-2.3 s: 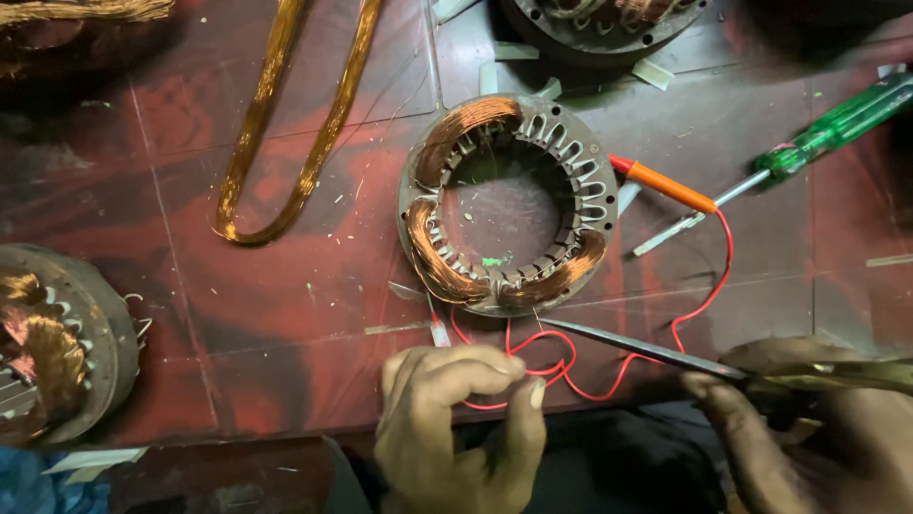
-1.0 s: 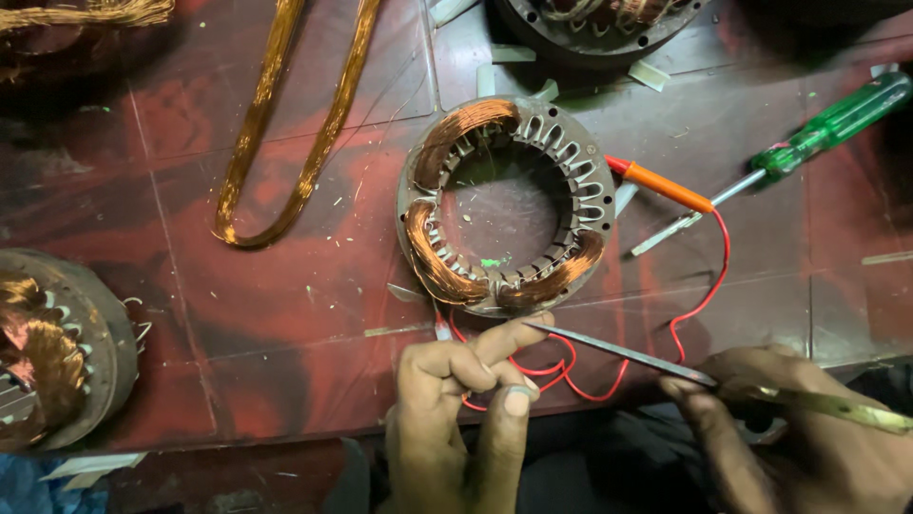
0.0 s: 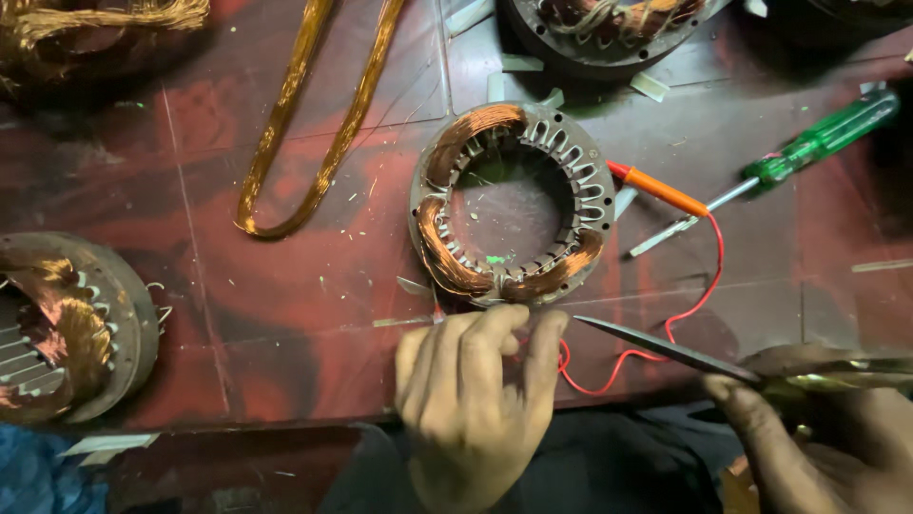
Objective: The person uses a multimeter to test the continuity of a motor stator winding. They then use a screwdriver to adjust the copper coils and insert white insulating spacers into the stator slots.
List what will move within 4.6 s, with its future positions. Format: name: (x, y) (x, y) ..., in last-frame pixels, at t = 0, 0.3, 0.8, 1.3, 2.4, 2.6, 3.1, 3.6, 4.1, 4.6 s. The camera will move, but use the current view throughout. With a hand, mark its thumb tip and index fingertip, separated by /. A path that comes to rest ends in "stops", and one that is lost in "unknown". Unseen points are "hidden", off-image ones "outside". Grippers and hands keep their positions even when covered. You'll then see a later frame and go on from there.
brass-handled scissors: (770, 383) (746, 379) (747, 455) (701, 405) (750, 445) (790, 481) (818, 496) outside (827, 497) (805, 463)
left hand: (553, 314)/(518, 315) (534, 313)/(524, 319) (517, 410)/(488, 397) (503, 464)/(494, 443) (497, 448)/(492, 436) (512, 473)/(498, 458) (525, 511)/(502, 478) outside/(507, 488) outside/(514, 485) (526, 504)/(501, 448)
right hand: (731, 386)/(755, 375) (712, 370)/(733, 355) (704, 444)/(738, 432) (671, 386)/(717, 401) (677, 446)/(734, 439) (714, 476)/(777, 476) (736, 478)/(817, 489) (768, 500)/(872, 508) (738, 482)/(825, 476) (721, 449)/(800, 442)

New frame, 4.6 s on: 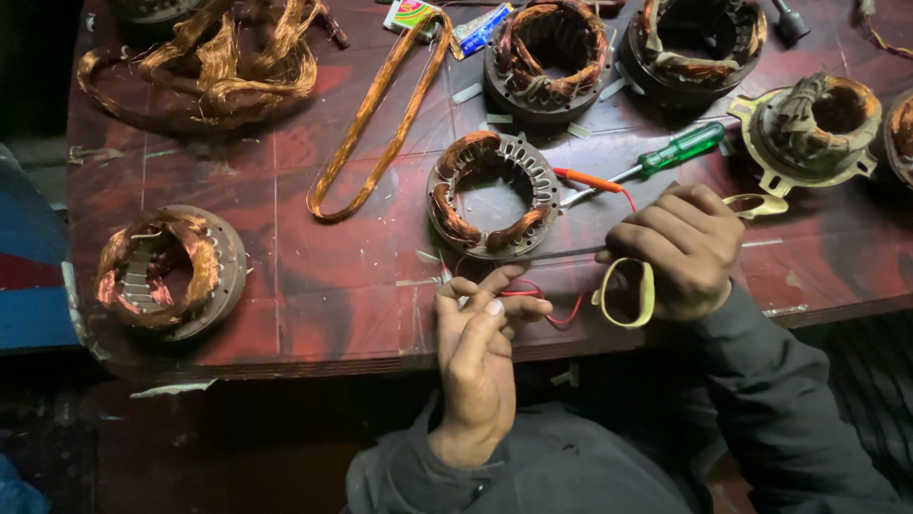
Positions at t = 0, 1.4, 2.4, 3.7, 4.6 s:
brass-handled scissors: (625, 251) (670, 221) (621, 254) (620, 257) (625, 266)
left hand: (491, 308)/(478, 282) (496, 294)/(501, 265) (512, 270)/(508, 263) (504, 263)/(506, 266) (504, 272)/(504, 271)
right hand: (591, 260)/(617, 235) (628, 236)/(656, 211) (613, 273)/(624, 264) (611, 273)/(621, 259) (617, 281)/(624, 270)

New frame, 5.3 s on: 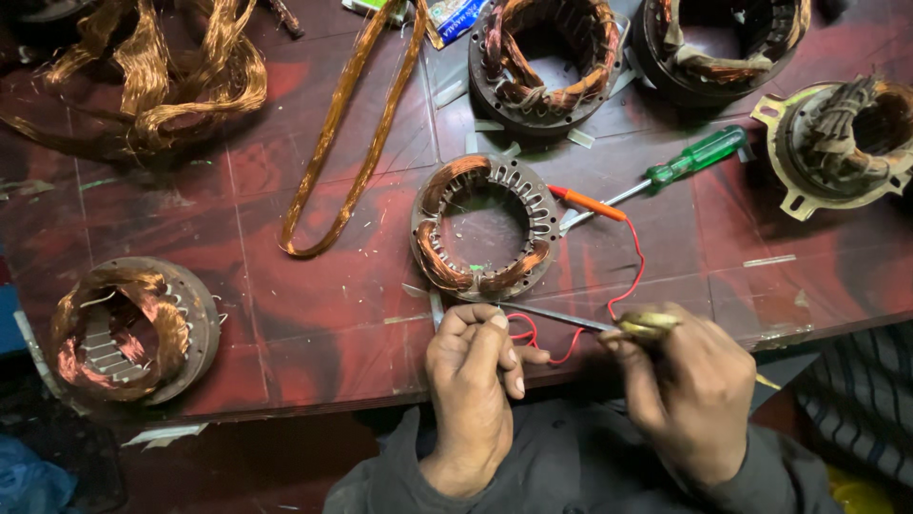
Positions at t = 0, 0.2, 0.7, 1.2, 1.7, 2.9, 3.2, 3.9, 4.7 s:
brass-handled scissors: (631, 330) (631, 329) (638, 333) (787, 271) (772, 254) (747, 259) stops
orange test probe with red lead: (589, 203) (589, 203) (589, 203) (589, 203) (589, 203) (566, 215) (620, 212) (692, 322) (675, 317)
translucent continuity tester probe: (437, 311) (437, 311) (437, 311) (437, 311) (428, 322) (472, 384) (492, 384) (621, 286) (608, 281)
left hand: (498, 319)/(500, 317) (497, 319)/(499, 316) (498, 319)/(500, 317) (451, 326)/(412, 306) (444, 311)/(421, 318) (478, 371)/(458, 359) (497, 373)/(478, 362) (615, 301)/(622, 268) (609, 295)/(609, 265)
right hand: (625, 337)/(633, 326) (626, 336)/(634, 323) (626, 338)/(637, 323) (757, 267)/(783, 244) (743, 242)/(771, 216) (563, 248)/(581, 205) (614, 232)/(633, 213) (682, 319)/(693, 305) (668, 315)/(673, 299)

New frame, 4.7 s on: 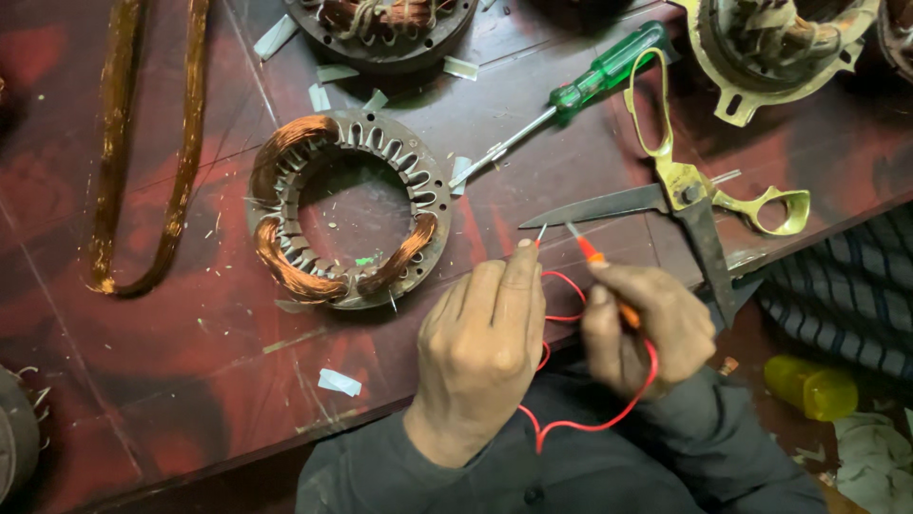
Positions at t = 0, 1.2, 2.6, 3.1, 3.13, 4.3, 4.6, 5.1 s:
orange test probe with red lead: (613, 286) (636, 273) (634, 279) (628, 283) (631, 282) (646, 278) (616, 287) (603, 297)
translucent continuity tester probe: (534, 251) (530, 243) (533, 264) (535, 264) (535, 261) (524, 271) stops
right hand: (606, 283)/(608, 265) (628, 262)/(634, 247) (629, 269)/(633, 254) (616, 278)/(620, 260) (622, 274)/(626, 257) (639, 265)/(647, 250) (612, 281)/(616, 264) (600, 294)/(603, 279)

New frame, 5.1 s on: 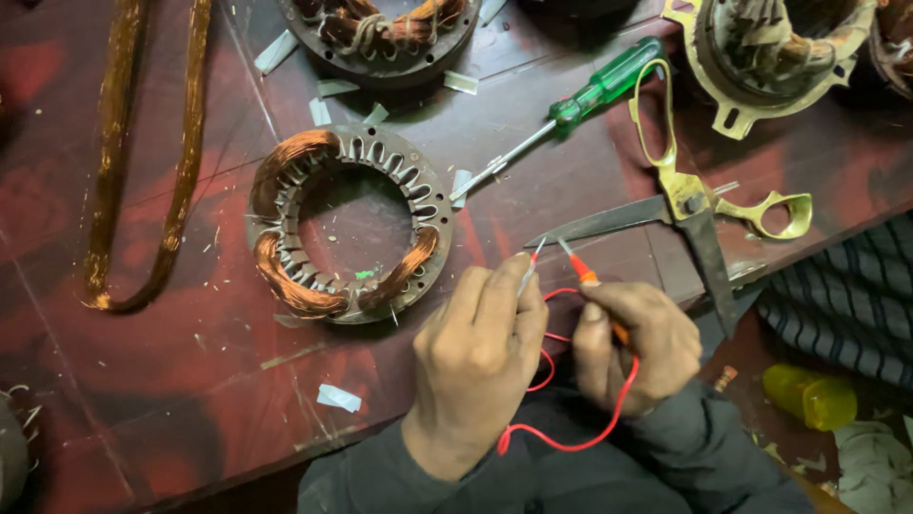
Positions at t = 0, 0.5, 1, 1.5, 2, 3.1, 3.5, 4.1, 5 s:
orange test probe with red lead: (603, 304) (661, 338) (562, 370) (536, 384) (494, 395) (528, 324) stops
translucent continuity tester probe: (525, 280) (448, 411) (343, 391) (347, 385) stops
left hand: (528, 278)/(524, 256) (466, 394)/(436, 386) (367, 376)/(337, 363) (369, 367)/(337, 357) (371, 371)/(338, 360) (371, 363)/(338, 356) stops
right hand: (602, 301)/(604, 287) (619, 395)/(648, 350) (540, 360)/(557, 349) (523, 385)/(534, 380) (483, 387)/(477, 382) (528, 329)/(518, 315) stops

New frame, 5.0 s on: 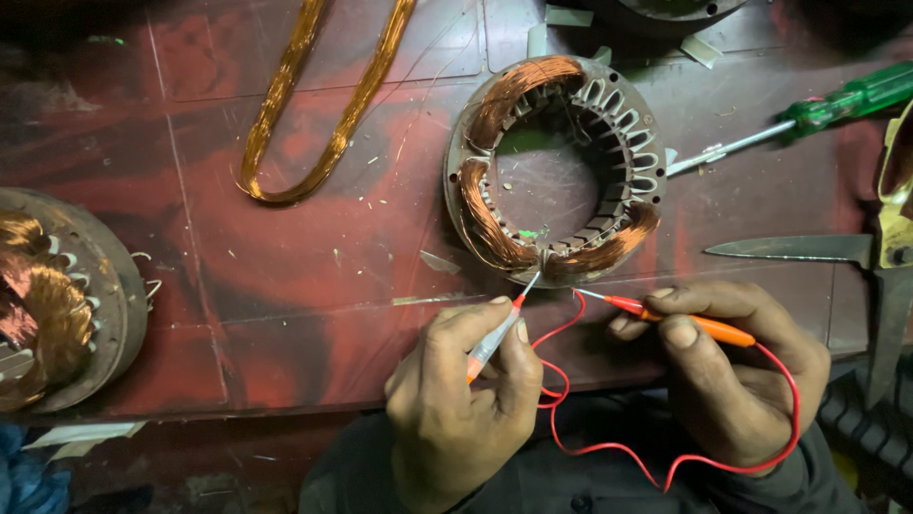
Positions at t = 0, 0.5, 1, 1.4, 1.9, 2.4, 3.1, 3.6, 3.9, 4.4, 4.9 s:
orange test probe with red lead: (685, 321) (689, 321) (873, 276) (784, 226) (751, 249) (860, 206) (902, 193) (775, 90) (740, 117) (653, 144) (632, 155)
right hand: (681, 329)/(667, 308) (690, 333)/(675, 315) (818, 297)/(835, 259) (759, 202)/(791, 172) (732, 261)/(775, 235) (751, 238)/(832, 202) (896, 240)/(824, 206) (740, 108)/(784, 17) (676, 114)/(701, 55) (614, 165)/(637, 106) (623, 156)/(634, 122)

